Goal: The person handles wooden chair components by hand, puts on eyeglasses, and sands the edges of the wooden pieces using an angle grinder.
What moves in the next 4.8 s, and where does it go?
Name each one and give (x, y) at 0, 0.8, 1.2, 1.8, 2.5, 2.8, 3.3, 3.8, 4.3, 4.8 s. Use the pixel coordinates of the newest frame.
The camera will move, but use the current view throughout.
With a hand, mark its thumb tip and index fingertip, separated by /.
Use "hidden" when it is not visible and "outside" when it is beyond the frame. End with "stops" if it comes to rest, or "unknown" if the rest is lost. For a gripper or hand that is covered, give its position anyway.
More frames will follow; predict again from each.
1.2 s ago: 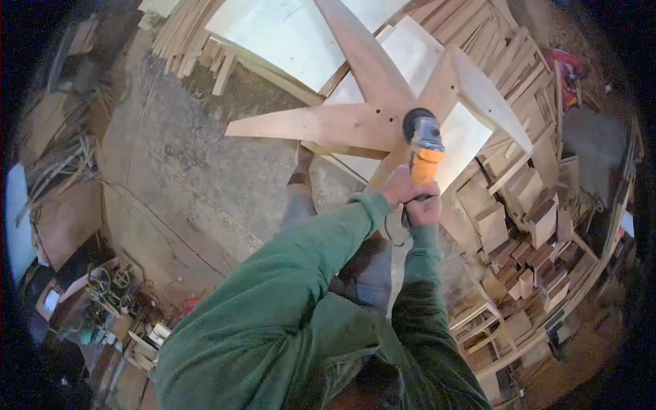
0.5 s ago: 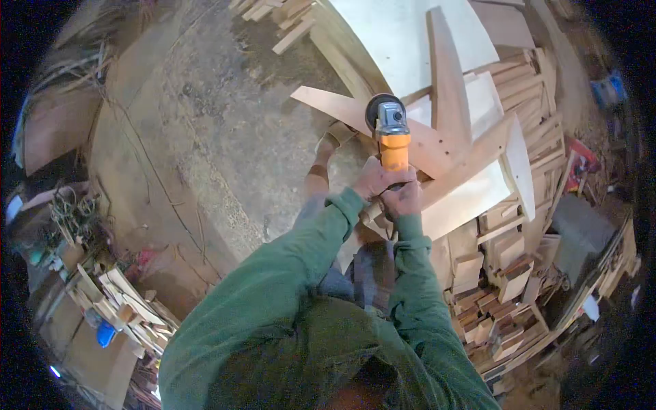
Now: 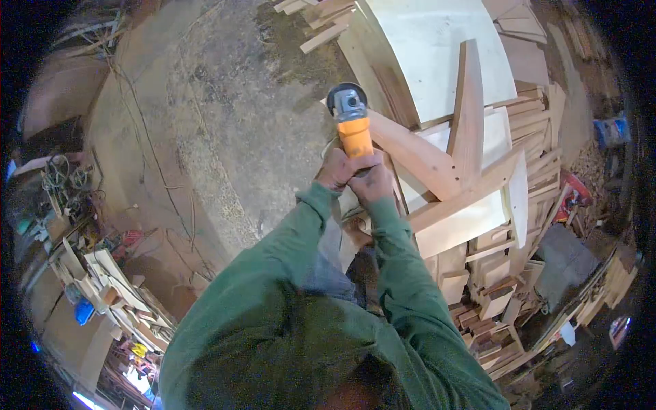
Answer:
orange and grey angle grinder: (353, 123) (400, 176) (431, 207) (451, 220) (446, 218) (420, 192) (371, 146) (384, 138) (382, 144) (448, 194)
left hand: (374, 161)/(371, 155) (420, 217)/(416, 209) (441, 246)/(435, 242) (454, 255)/(448, 246) (449, 252)/(444, 242) (432, 231)/(424, 223) (396, 185)/(391, 175) (394, 181)/(391, 173) (407, 184)/(401, 175) (453, 230)/(446, 221)
right hand: (352, 171)/(366, 150) (390, 218)/(405, 196) (413, 242)/(428, 228) (427, 251)/(440, 242) (423, 251)/(435, 239) (404, 231)/(416, 218) (365, 197)/(382, 181) (372, 185)/(384, 172) (374, 191)/(390, 172) (423, 229)/(435, 219)

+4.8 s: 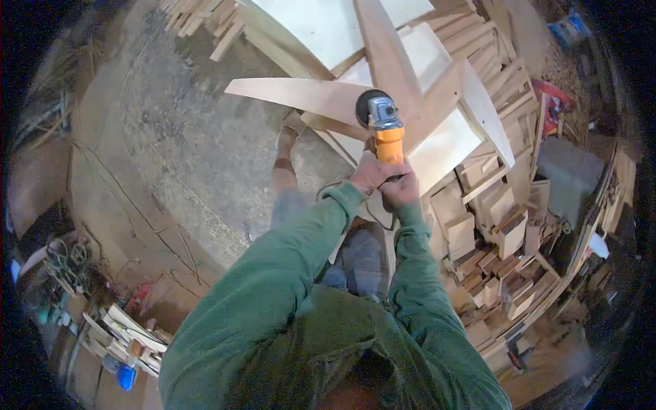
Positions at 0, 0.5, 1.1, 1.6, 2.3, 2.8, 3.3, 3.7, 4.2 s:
orange and grey angle grinder: (386, 128) (398, 139) (415, 132) (397, 127) (391, 113) (376, 46) outside (385, 51) (397, 87)
left hand: (407, 165)/(399, 158) (415, 176)/(408, 166) (424, 172)/(415, 158) (413, 167)/(405, 161) (413, 151)/(406, 147) (397, 78)/(391, 77) (384, 20)/(380, 23) (397, 76)/(391, 75) (401, 117)/(396, 116)
right hand: (373, 176)/(385, 161) (386, 182)/(399, 168) (395, 172)/(405, 161) (383, 174)/(392, 163) (380, 160)/(388, 148) (363, 87)/(370, 82) (353, 29)/(360, 26) (360, 84)/(370, 76) (359, 121)/(370, 116)

